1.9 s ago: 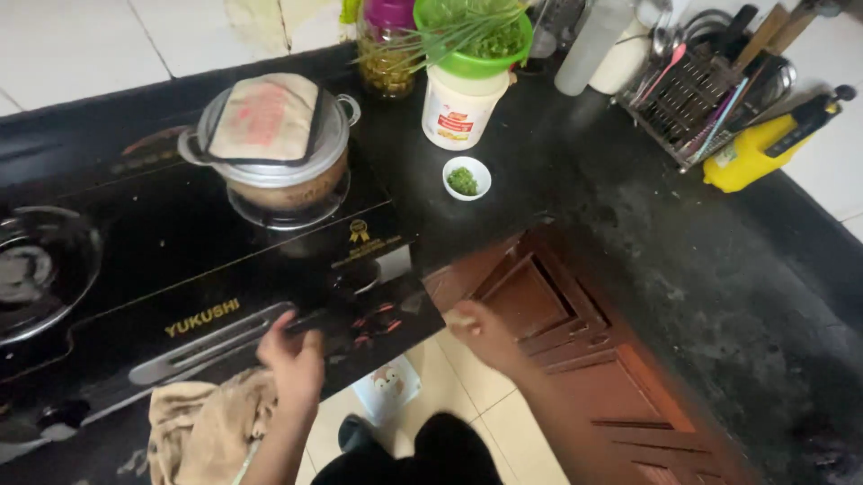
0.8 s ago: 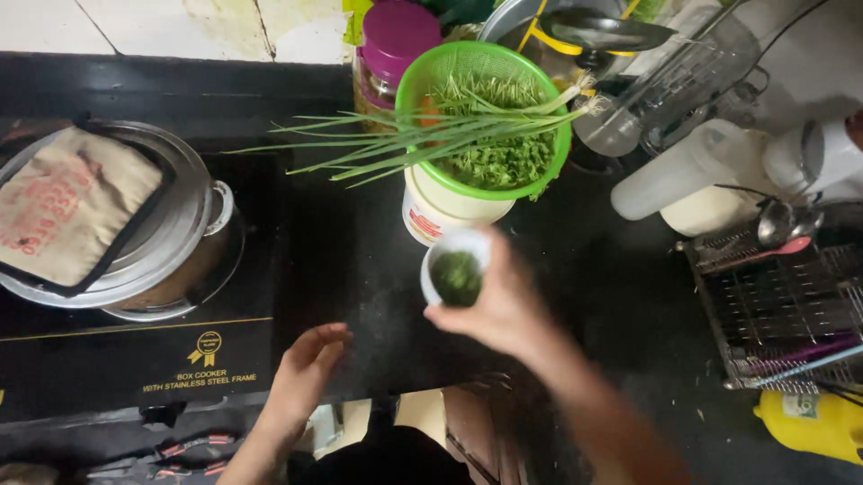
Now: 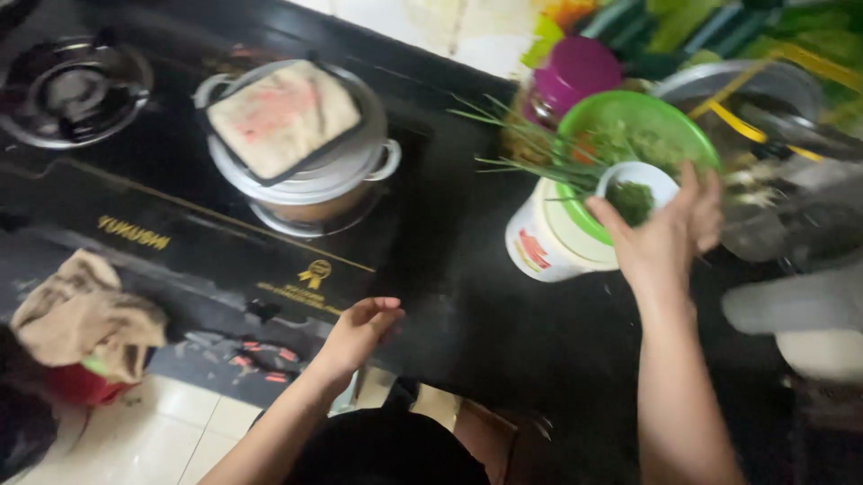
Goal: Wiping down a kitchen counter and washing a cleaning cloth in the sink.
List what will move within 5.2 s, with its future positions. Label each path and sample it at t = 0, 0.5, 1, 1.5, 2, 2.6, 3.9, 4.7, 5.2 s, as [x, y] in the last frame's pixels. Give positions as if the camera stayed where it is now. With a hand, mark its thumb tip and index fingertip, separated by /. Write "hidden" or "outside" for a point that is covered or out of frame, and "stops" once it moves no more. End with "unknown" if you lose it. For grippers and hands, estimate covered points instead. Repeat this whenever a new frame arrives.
lidded aluminium pot: [299, 148] [299, 148] [299, 148] [299, 148] [299, 148] [299, 148] [299, 148] [423, 282] [478, 331]
beige pot holder with black trim: [283, 119] [283, 119] [283, 119] [283, 119] [283, 119] [258, 113] [400, 185] [508, 323] [518, 404]
tan cleaning cloth: [88, 318] [88, 318] [88, 318] [88, 318] [88, 318] [88, 318] [170, 91] [326, 232] [442, 268]
left hand: [390, 314]/[396, 306] [214, 204]/[226, 203] [194, 75]/[200, 79] [207, 76]/[209, 99] [198, 73]/[198, 101] [99, 175]/[83, 162] [181, 81]/[206, 92] [334, 228]/[359, 215] [463, 262]/[438, 243]
right hand: [581, 218]/[684, 165] [404, 166]/[397, 163] [387, 166]/[386, 158] [390, 159]/[384, 164] [387, 158]/[379, 167] [224, 153]/[216, 104] [412, 180]/[399, 185] [528, 314]/[515, 311] [536, 390]/[526, 395]

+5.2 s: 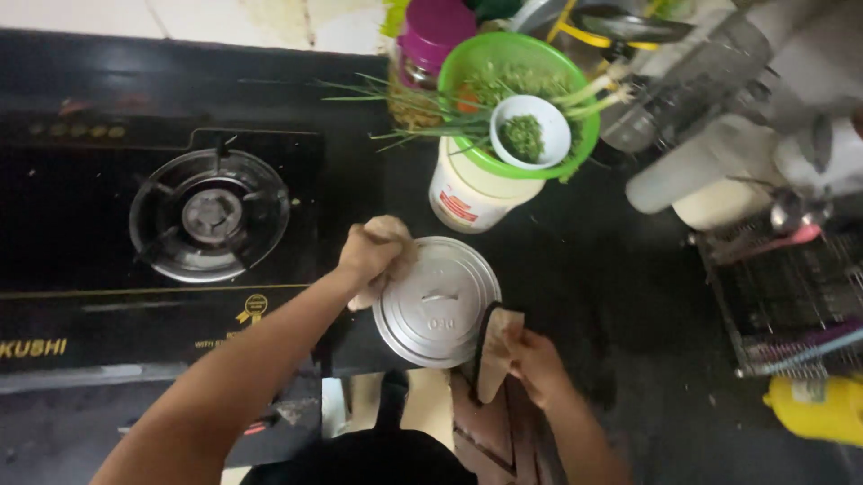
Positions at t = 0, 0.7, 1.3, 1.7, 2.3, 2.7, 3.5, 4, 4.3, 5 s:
lidded aluminium pot: [437, 300] [382, 173] stops
beige pot holder with black trim: [496, 350] [412, 294] [391, 223] [331, 208] [276, 197] [398, 270] [533, 295] [532, 295] [530, 296] outside
tan cleaning cloth: [382, 256] [240, 221] [27, 336] outside outside outside [187, 302] [147, 334] [14, 413] outside
black burner grate: [210, 214] [210, 214] [210, 214] [210, 214] [199, 220] [321, 241] [484, 285] stops
left hand: [399, 243]/[369, 234] [254, 218]/[252, 193] [30, 326]/[6, 299] outside outside outside [183, 287]/[167, 266] [137, 325]/[114, 305] [8, 400]/outside outside
right hand: [506, 330]/[500, 338] [428, 292]/[425, 288] [406, 222]/[403, 223] [323, 192]/[330, 167] [275, 195]/[275, 190] [407, 262]/[402, 250] [544, 285]/[545, 280] [535, 292]/[535, 276] [538, 289]/[538, 280] outside

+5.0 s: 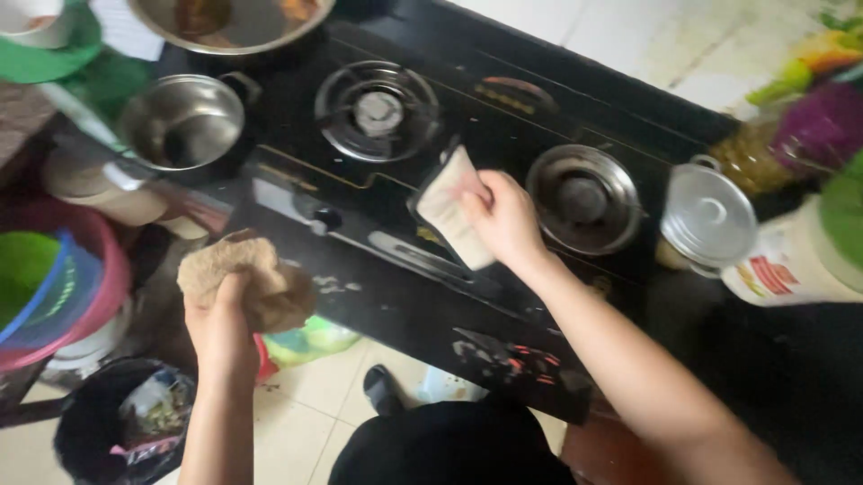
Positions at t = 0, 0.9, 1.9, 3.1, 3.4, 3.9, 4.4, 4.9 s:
beige pot holder with black trim: [453, 206] [465, 148] [777, 418] [744, 386] [671, 311] [624, 407] [488, 438] outside
tan cleaning cloth: [247, 280] [219, 296] [525, 291] [605, 359] [546, 397] [483, 457] outside outside
black burner grate: [378, 110] [444, 105] [796, 382] [790, 355] [790, 355] [790, 355] hidden hidden
left hand: [243, 274]/[226, 245] [212, 291]/[208, 270] [527, 282]/[525, 260] [610, 352]/[599, 328] [545, 388]/[533, 364] [474, 451]/[468, 428] outside outside
right hand: [468, 195]/[471, 184] [471, 131]/[462, 128] [801, 416]/[806, 425] [774, 396]/[788, 388] [695, 321]/[702, 309] [631, 387]/[622, 388] [497, 442]/[481, 435] outside

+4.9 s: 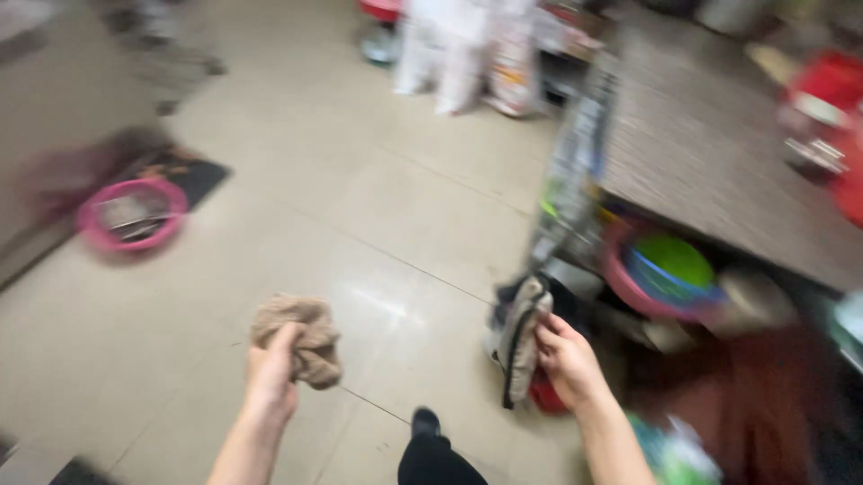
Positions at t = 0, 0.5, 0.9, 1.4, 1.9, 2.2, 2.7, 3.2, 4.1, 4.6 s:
beige pot holder with black trim: [523, 339] [196, 200] outside outside outside hidden hidden hidden hidden hidden
tan cleaning cloth: [299, 338] [74, 230] outside outside outside outside outside [201, 268] outside hidden
left hand: [299, 326]/[296, 314] [41, 214]/[58, 217] outside outside unknown

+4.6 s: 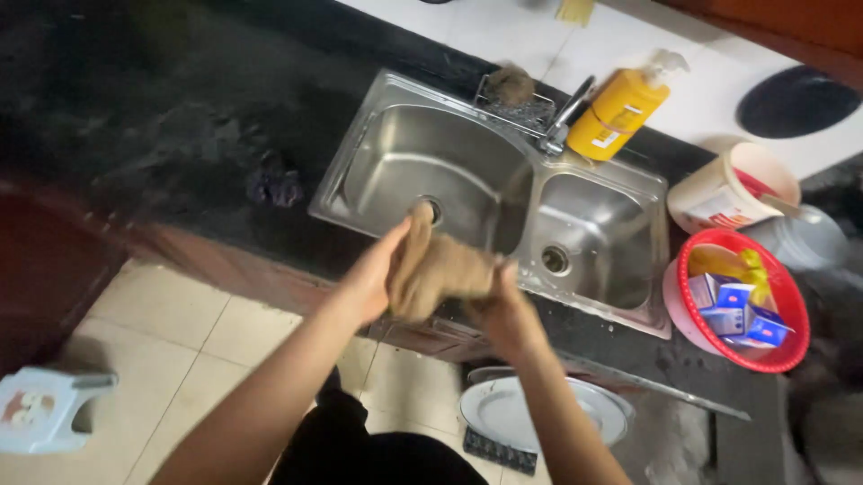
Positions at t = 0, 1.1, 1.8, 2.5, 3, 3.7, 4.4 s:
tan cleaning cloth: [438, 269] [511, 182] [509, 176] [468, 202] [473, 217] [483, 225] [485, 229]
left hand: [406, 224]/[433, 230] [497, 194]/[486, 162] [516, 159]/[517, 158] [459, 181]/[469, 183] [451, 204]/[444, 215] [460, 210]/[470, 211] [475, 207]/[488, 210]
right hand: [508, 269]/[476, 263] [523, 160]/[516, 169] [555, 146]/[548, 150] [487, 212]/[482, 214] [485, 186]/[486, 192] [467, 197]/[471, 198] [471, 199]/[474, 193]

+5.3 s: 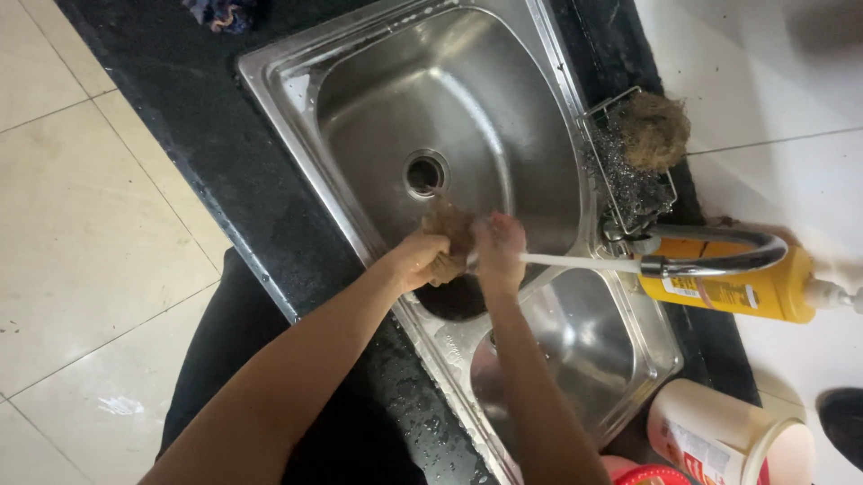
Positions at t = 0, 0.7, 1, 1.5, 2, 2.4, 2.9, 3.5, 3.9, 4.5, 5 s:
tan cleaning cloth: [449, 240] [457, 268] [456, 239] [450, 214] [458, 240] [480, 266] [479, 238] [488, 229] [482, 231] [491, 237] [467, 252]
left hand: [449, 250]/[457, 242] [454, 272]/[472, 225] [450, 232]/[443, 201] [460, 166]/[457, 163] [481, 175]/[488, 212] [506, 245]/[506, 233] [509, 206]/[490, 220] [466, 219]/[453, 195] [516, 183]/[512, 164] [471, 204]/[488, 232] [502, 229]/[518, 240]
right hand: [482, 229]/[492, 218] [479, 227]/[467, 229] [474, 218]/[466, 219] [493, 197]/[477, 195] [463, 200]/[465, 204] [511, 196]/[507, 210] [511, 217]/[499, 211] [524, 239]/[526, 213] [498, 236]/[496, 232] [510, 217]/[510, 210] [491, 224]/[492, 222]

